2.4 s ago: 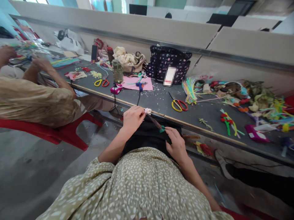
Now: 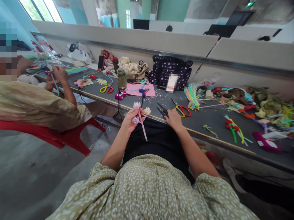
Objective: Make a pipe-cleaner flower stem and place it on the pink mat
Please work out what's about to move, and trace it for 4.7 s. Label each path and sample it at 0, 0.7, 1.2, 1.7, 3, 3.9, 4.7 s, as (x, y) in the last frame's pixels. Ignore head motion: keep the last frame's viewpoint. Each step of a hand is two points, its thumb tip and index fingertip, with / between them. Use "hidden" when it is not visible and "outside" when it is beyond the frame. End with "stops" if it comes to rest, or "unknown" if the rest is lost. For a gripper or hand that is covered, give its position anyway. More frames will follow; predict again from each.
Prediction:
pink pipe-cleaner flower stem: (141, 118) (143, 117) (156, 114) (163, 114) (160, 115) (148, 106) (154, 108)
green-handled pliers: (164, 112) (164, 111) (172, 112) stops
left hand: (140, 109)/(140, 110) (141, 108)/(142, 107) (144, 103)/(152, 104) (160, 122)/(159, 113) (158, 123)/(157, 122) (150, 110)/(148, 111) (156, 118)/(154, 117)
right hand: (166, 116)/(167, 114) (160, 116)/(159, 116) (154, 124)/(152, 125) (158, 122)/(156, 124) (156, 124)/(154, 125) (157, 125)/(155, 125) (155, 127)/(153, 127)

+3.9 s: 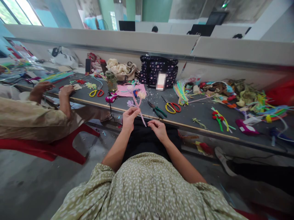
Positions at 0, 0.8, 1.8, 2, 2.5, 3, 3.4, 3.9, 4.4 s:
pink pipe-cleaner flower stem: (138, 106) (145, 108) (154, 112) (155, 115) (157, 119) (157, 118) (148, 110) (151, 108) (155, 116)
left hand: (140, 110)/(139, 111) (147, 117)/(146, 117) (151, 123)/(151, 122) (151, 123)/(150, 123) (150, 122)/(150, 121) (149, 121)/(150, 121) (150, 120)/(150, 119) (149, 122)/(150, 121) (151, 126)/(151, 127)
right hand: (149, 124)/(148, 124) (148, 126)/(146, 126) (153, 117)/(153, 116) (154, 118)/(154, 118) (155, 120)/(155, 119) (150, 121)/(150, 119) (147, 126)/(145, 127) (152, 124)/(150, 119) (151, 124)/(149, 124)

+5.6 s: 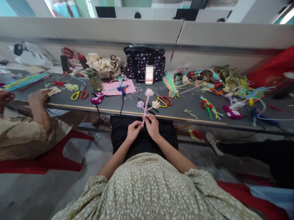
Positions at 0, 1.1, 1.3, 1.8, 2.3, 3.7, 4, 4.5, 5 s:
pink pipe-cleaner flower stem: (147, 105) (146, 83) (144, 79) (140, 75) (130, 77) (130, 68) stops
left hand: (144, 125)/(143, 125) (141, 107)/(140, 108) (136, 94)/(136, 95) (141, 80)/(140, 82) (132, 79)/(132, 81) (131, 73)/(131, 74) (130, 73)/(130, 74) (130, 72)/(130, 73) (131, 75)/(131, 76)
right hand: (144, 118)/(141, 117) (143, 92)/(141, 93) (143, 87)/(141, 88) (142, 85)/(141, 85) (143, 87)/(141, 86) (142, 89)/(137, 88) stops

